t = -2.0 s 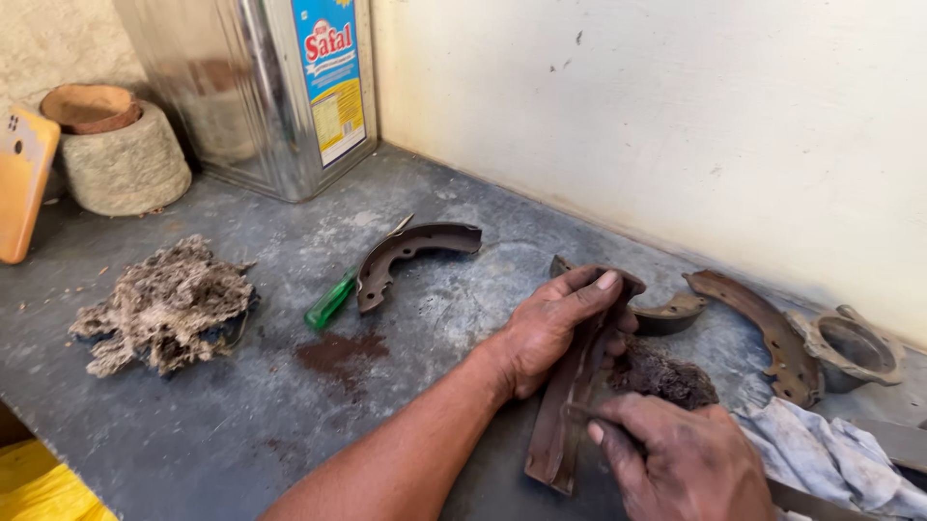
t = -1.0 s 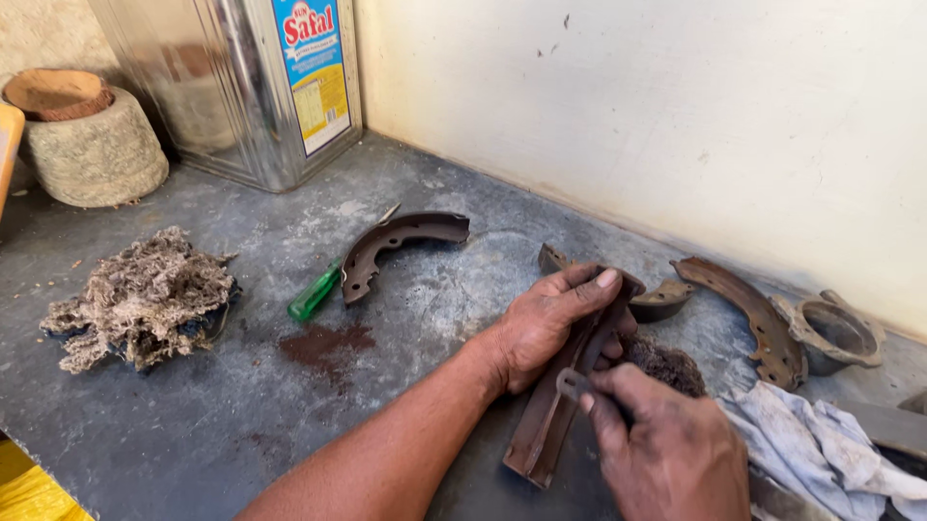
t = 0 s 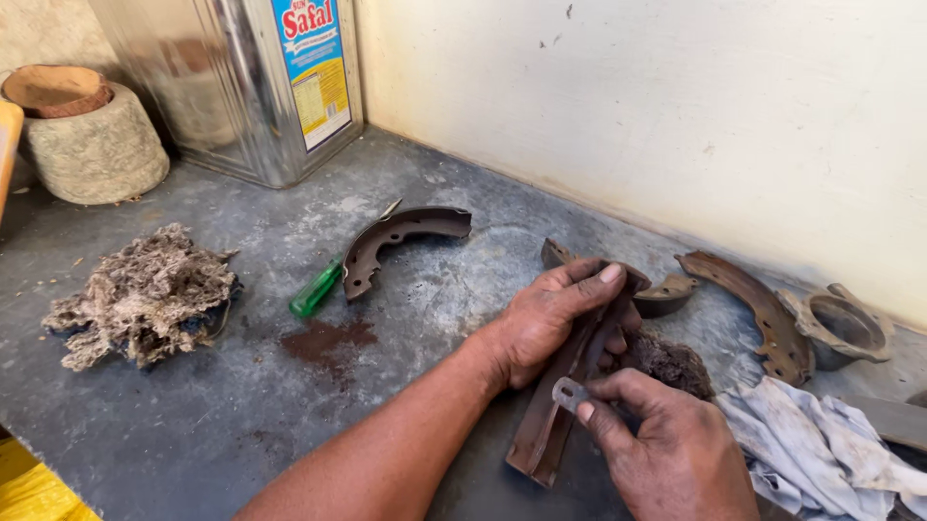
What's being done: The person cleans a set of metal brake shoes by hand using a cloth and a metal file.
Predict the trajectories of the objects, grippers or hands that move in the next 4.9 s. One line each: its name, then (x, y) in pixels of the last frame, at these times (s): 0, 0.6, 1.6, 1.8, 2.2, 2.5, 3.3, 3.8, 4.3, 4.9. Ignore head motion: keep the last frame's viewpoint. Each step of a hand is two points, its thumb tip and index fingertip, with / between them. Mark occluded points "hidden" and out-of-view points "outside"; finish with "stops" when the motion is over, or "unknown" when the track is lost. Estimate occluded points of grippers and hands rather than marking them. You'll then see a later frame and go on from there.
rusty curved brake shoe: (563, 379) (567, 380) (563, 384) (564, 387) (565, 383) (561, 382) (558, 396) stops
flat metal file blade: (581, 401) (572, 429) (576, 420) (566, 440) (567, 432) (571, 447) (583, 417) (586, 394) (566, 409) (572, 401)
left hand: (616, 268)/(635, 284) (618, 269)/(637, 285) (615, 272)/(632, 288) (613, 273)/(634, 288) (618, 272)/(638, 286) (613, 276)/(629, 294) (615, 272)/(626, 303) (630, 289)/(645, 327) (620, 285)/(631, 321) (617, 288)/(631, 312)
right hand: (582, 417)/(589, 410) (575, 433)/(573, 417) (573, 433)/(579, 421) (570, 440)/(572, 426) (577, 435)/(577, 423) (571, 445)/(577, 443) (580, 424)/(587, 421) (590, 403)/(596, 382) (567, 418)/(576, 406) (572, 419)/(584, 402)

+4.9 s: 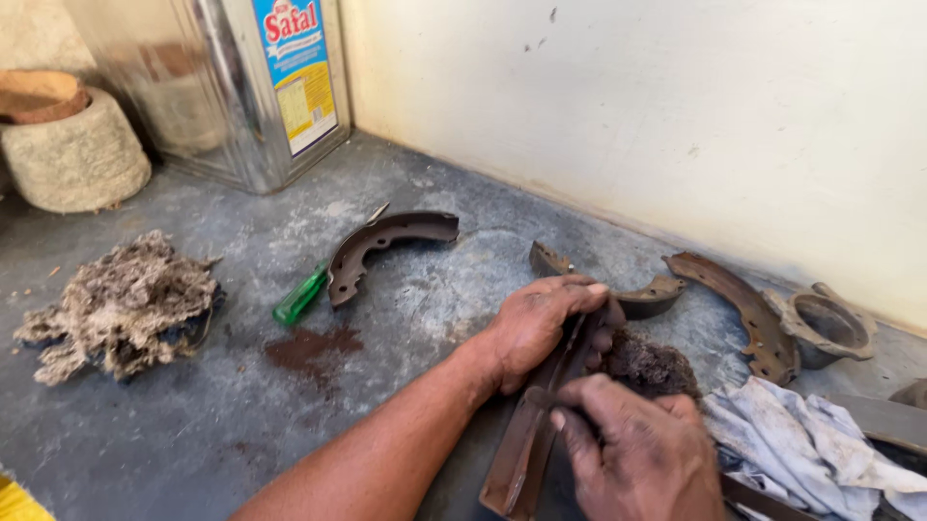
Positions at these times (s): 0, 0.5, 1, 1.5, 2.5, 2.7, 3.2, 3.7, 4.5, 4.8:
flat metal file blade: (555, 404) (554, 406) (553, 405) (574, 390) (588, 369) (586, 379) (584, 372) (569, 392) (561, 396) (556, 405)
left hand: (596, 290)/(611, 313) (583, 287)/(596, 287) (593, 289)/(602, 321) (602, 292)/(619, 326) (608, 291)/(625, 326) (606, 298)/(620, 336) (606, 291)/(620, 328) (611, 296)/(621, 336) stops
right hand: (555, 421)/(566, 405) (558, 423)/(564, 406) (565, 415)/(566, 405) (575, 405)/(583, 387) (588, 379)/(600, 361) (588, 383)/(599, 369) (585, 390)/(599, 372) (573, 405)/(581, 392) (567, 416)/(572, 411) (566, 418)/(571, 402)

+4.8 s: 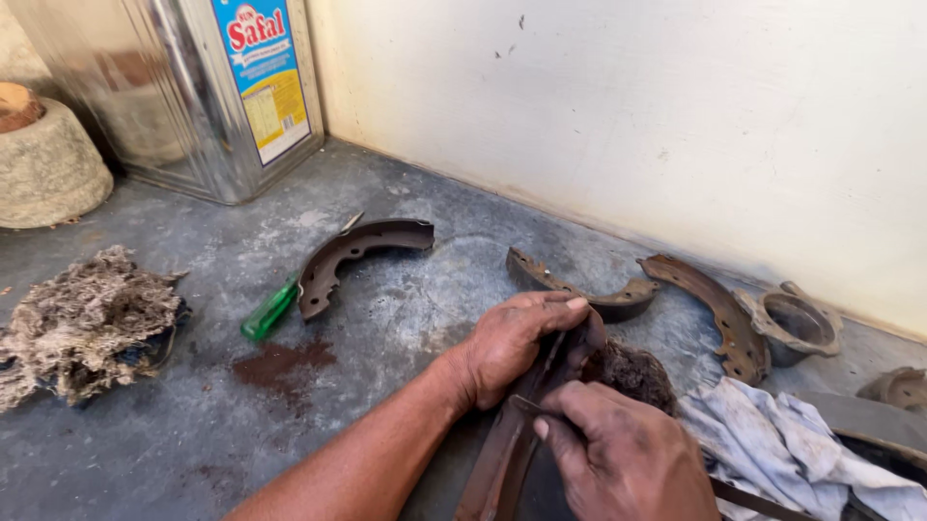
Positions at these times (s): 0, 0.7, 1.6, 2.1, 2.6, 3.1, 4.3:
flat metal file blade: (537, 410) (541, 400) (532, 407) (522, 423) (576, 395) (573, 388) (565, 381)
left hand: (581, 303)/(594, 340) (572, 299)/(588, 340) (577, 294)/(590, 337) (574, 290)/(588, 330) (585, 299)/(601, 324) (600, 343)/(592, 342) (603, 346)/(587, 343)
right hand: (547, 422)/(552, 406) (544, 419)/(553, 410) (540, 425)/(550, 416) (530, 441)/(533, 419) (583, 422)/(587, 407) (579, 406)/(591, 388) (565, 402)/(580, 388)

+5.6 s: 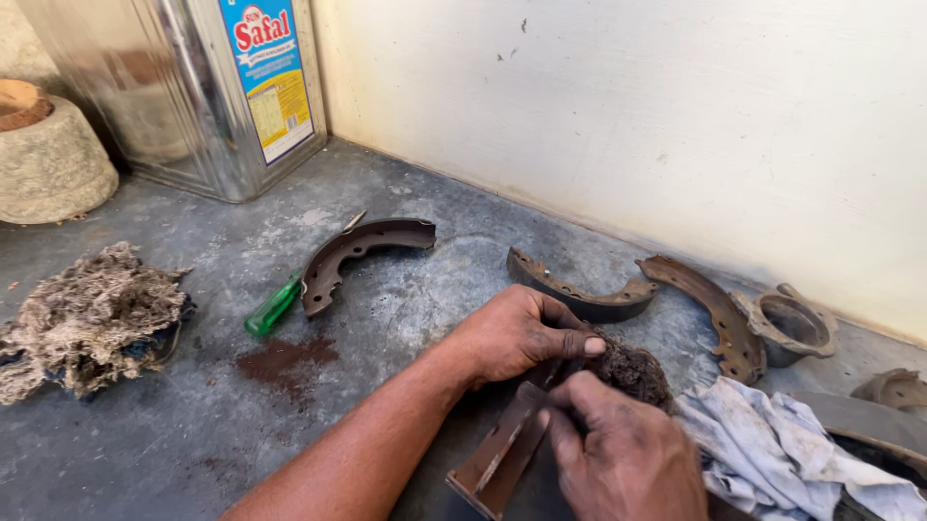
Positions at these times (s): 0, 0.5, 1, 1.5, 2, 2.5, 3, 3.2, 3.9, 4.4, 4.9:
rusty curved brake shoe: (520, 426) (524, 425) (520, 427) (518, 432) (520, 424) (518, 426) (539, 410) (546, 413) (543, 424) stops
flat metal file blade: (543, 401) (559, 398) (540, 413) (543, 418) (550, 420) (539, 406) (616, 376) (674, 361) (634, 365) (628, 353) (624, 357)
left hand: (600, 350)/(587, 349) (598, 347)/(586, 349) (598, 348)/(585, 342) (602, 354)/(588, 347) (599, 345)/(590, 342) (600, 349)/(587, 345) (580, 338)/(594, 339) (574, 337)/(591, 339) (583, 372)/(589, 366) stops
right hand: (550, 415)/(560, 405) (555, 421)/(569, 416) (550, 426)/(557, 415) (549, 430)/(560, 421) (553, 431)/(565, 424) (544, 412)/(560, 406) (627, 395)/(635, 392) (676, 383)/(681, 379) (652, 372)/(651, 361) (629, 373)/(631, 356) (637, 371)/(636, 367)

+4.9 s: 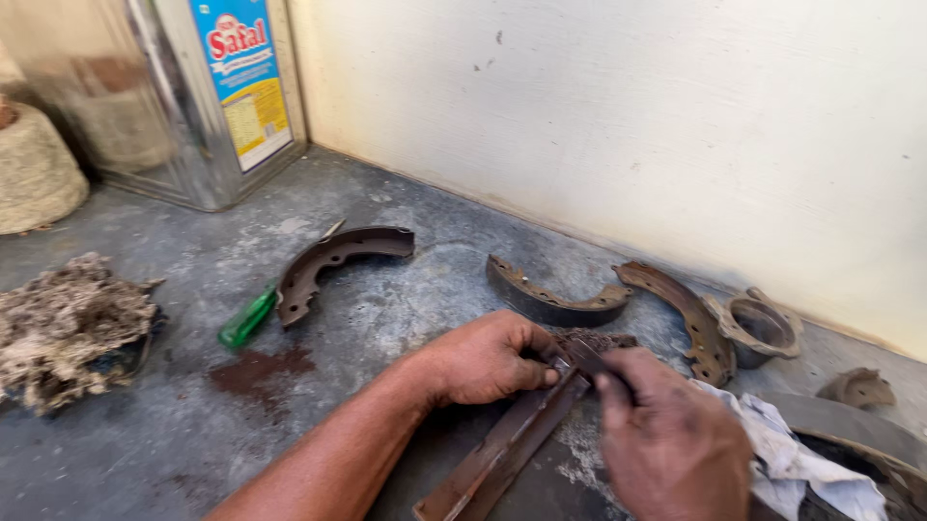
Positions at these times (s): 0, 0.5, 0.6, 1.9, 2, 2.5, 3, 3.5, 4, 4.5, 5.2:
flat metal file blade: (595, 366) (591, 365) (571, 374) (573, 383) (566, 393) (559, 393) (578, 391) (563, 395) (561, 390) (591, 394) (581, 383)
right hand: (607, 381)/(607, 376) (601, 376)/(607, 357) (586, 387)/(587, 369) (580, 399)/(588, 387) (568, 406)/(574, 398) (571, 402)/(577, 397) (590, 410)/(590, 395) (578, 411)/(582, 403) (567, 407)/(569, 396) (604, 413)/(603, 396) (593, 407)/(595, 396)

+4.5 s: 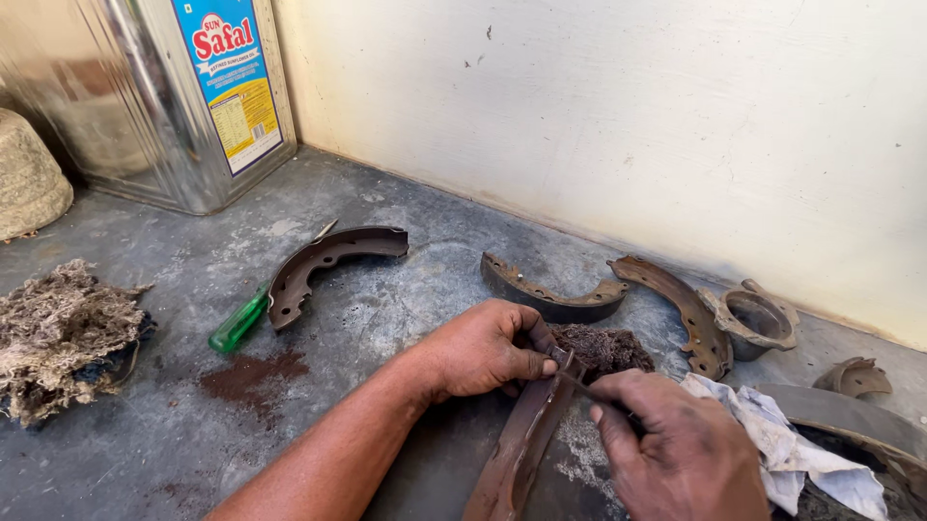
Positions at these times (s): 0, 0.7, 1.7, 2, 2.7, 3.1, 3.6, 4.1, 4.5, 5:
rusty curved brake shoe: (526, 437) (523, 439) (524, 431) (532, 429) (530, 427) (529, 424) (524, 428) (523, 429) (515, 424) (510, 426)
flat metal file blade: (587, 391) (576, 380) (603, 385) (601, 372) (587, 374) (604, 366) (592, 373) (574, 401) (570, 400) (541, 427)
left hand: (555, 371)/(547, 361) (553, 376)/(551, 364) (556, 368)/(560, 362) (558, 374)/(564, 368) (559, 364)/(560, 363) (553, 368)/(567, 348) (548, 367)/(562, 351) (551, 360)/(563, 346) (554, 343)/(567, 333) (542, 338)/(555, 332)
right hand: (599, 409)/(599, 392) (589, 403)/(591, 392) (612, 402)/(616, 390) (613, 399)/(611, 388) (608, 399)/(607, 387) (610, 380)/(610, 357) (602, 396)/(598, 377) (578, 413)/(564, 394) (579, 413)/(572, 389) (552, 434)/(544, 407)

